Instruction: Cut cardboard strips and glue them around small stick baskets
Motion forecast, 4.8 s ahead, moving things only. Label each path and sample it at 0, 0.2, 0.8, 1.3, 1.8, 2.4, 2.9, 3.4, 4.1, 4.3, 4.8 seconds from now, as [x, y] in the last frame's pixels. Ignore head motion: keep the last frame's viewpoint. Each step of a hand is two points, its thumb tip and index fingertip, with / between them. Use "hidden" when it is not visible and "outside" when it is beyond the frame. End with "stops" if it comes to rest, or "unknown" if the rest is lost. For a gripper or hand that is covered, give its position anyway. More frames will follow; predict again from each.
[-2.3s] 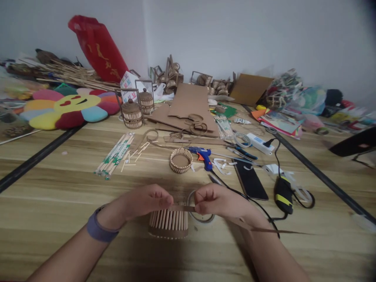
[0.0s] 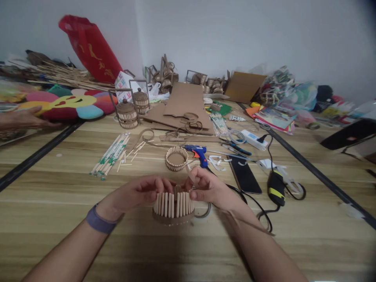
small round stick basket: [174, 206] [182, 205] [171, 208] [168, 207] [169, 209] [170, 209] [169, 209] [171, 209] [170, 216] stops
long thin cardboard strip: [226, 211] [228, 216] [222, 213] [240, 220] [240, 219] [241, 220] [241, 220] [238, 217] [229, 218] [223, 217] [221, 217]
left hand: [160, 194]/[158, 200] [165, 194]/[170, 197] [175, 201]/[168, 207] [173, 184]/[167, 201] [179, 201]/[167, 207] [176, 201]/[167, 207] [176, 200]/[166, 206] [173, 200]/[162, 205] [171, 209]/[165, 215] [171, 212]/[166, 217] [173, 215]/[170, 220]
right hand: [188, 199]/[193, 185] [187, 200]/[193, 187] [186, 186]/[191, 184] [186, 203]/[201, 207] [187, 203]/[202, 206] [188, 203]/[203, 207] [188, 204]/[202, 207] [188, 206]/[199, 208] [186, 205]/[196, 211] [184, 194]/[199, 208] [182, 186]/[192, 206]

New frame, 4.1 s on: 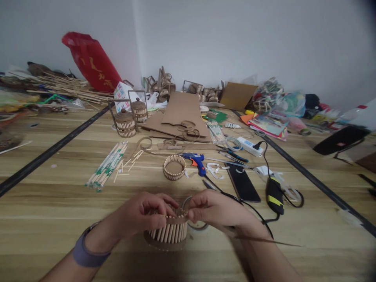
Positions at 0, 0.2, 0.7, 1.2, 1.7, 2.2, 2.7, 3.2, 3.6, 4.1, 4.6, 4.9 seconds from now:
small round stick basket: [168, 230] [168, 231] [170, 232] [170, 228] [171, 207] [162, 190] [162, 189] [164, 189] [164, 189] [165, 189] [166, 189] [167, 191]
long thin cardboard strip: [228, 230] [222, 229] [220, 229] [215, 228] [219, 221] [179, 202] stops
left hand: [169, 223]/[163, 229] [169, 226]/[164, 231] [171, 229]/[168, 235] [171, 230]/[171, 233] [164, 211]/[164, 213] [157, 201]/[157, 204] [166, 208]/[166, 196] [170, 206]/[163, 207] [171, 206]/[164, 207] [173, 206]/[165, 208] [175, 204]/[171, 203] [175, 204]/[171, 208]
right hand: [184, 217]/[194, 223] [182, 205]/[198, 220] [180, 196]/[190, 217] [182, 191]/[188, 217] [184, 206]/[188, 205] [185, 203]/[189, 208] [183, 204]/[190, 210] [184, 205]/[191, 210] [184, 203]/[189, 207] [184, 199]/[187, 204] [185, 199]/[186, 204] [184, 201]/[184, 204]

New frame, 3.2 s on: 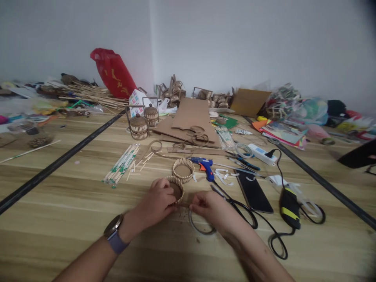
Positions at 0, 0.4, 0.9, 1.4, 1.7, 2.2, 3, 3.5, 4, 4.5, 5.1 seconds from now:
small round stick basket: [173, 190] [172, 191] [173, 191] [174, 191] [175, 193] [179, 195] [178, 198] [179, 198] [177, 196] stops
left hand: [177, 208]/[171, 209] [179, 208]/[172, 208] [180, 208]/[172, 210] [183, 206]/[178, 205] [183, 207]/[179, 210] [181, 214]/[175, 213] [179, 216]/[176, 215] [182, 216]/[177, 215] [184, 214]/[179, 210] [183, 209]/[180, 211] [182, 209]/[177, 213]
right hand: [191, 208]/[199, 214] [191, 206]/[197, 211] [192, 202]/[195, 207] [192, 202]/[193, 208] [192, 204]/[191, 208] [193, 211]/[193, 213] [196, 213]/[190, 216] [192, 210]/[192, 213] [192, 209]/[190, 213] [196, 209]/[190, 208] [197, 205]/[190, 208]

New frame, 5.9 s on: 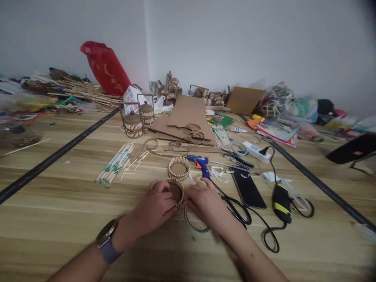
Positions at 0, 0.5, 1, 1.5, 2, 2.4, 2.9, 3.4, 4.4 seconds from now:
right hand: [186, 199]/[186, 202] [185, 199]/[185, 200] [187, 197]/[183, 198] [187, 199]/[177, 197] [184, 200]/[179, 203] [184, 201]/[176, 197] [190, 202]/[179, 196] [185, 199]/[178, 199] [190, 197]/[185, 195]

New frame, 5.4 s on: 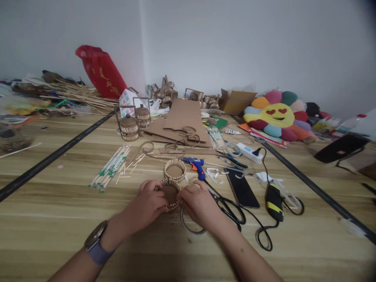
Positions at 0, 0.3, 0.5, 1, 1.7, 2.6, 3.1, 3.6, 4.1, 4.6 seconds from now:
right hand: [182, 199]/[178, 202] [180, 199]/[179, 205] [183, 200]/[175, 197] [183, 200]/[174, 201] [179, 204]/[173, 204] [181, 201]/[176, 203] [180, 206]/[175, 196] [187, 202]/[185, 204] [182, 197]/[181, 199] [180, 198]/[173, 197]

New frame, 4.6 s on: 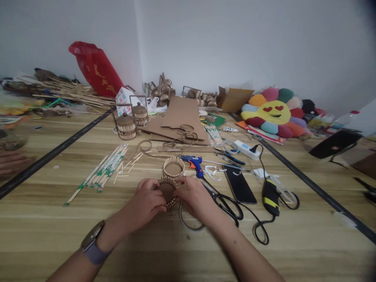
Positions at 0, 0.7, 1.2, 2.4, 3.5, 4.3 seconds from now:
right hand: [179, 196]/[172, 195] [175, 201]/[173, 203] [173, 203]/[173, 204] [172, 207]/[170, 208] [133, 276]/[123, 254] [187, 182]/[181, 181]

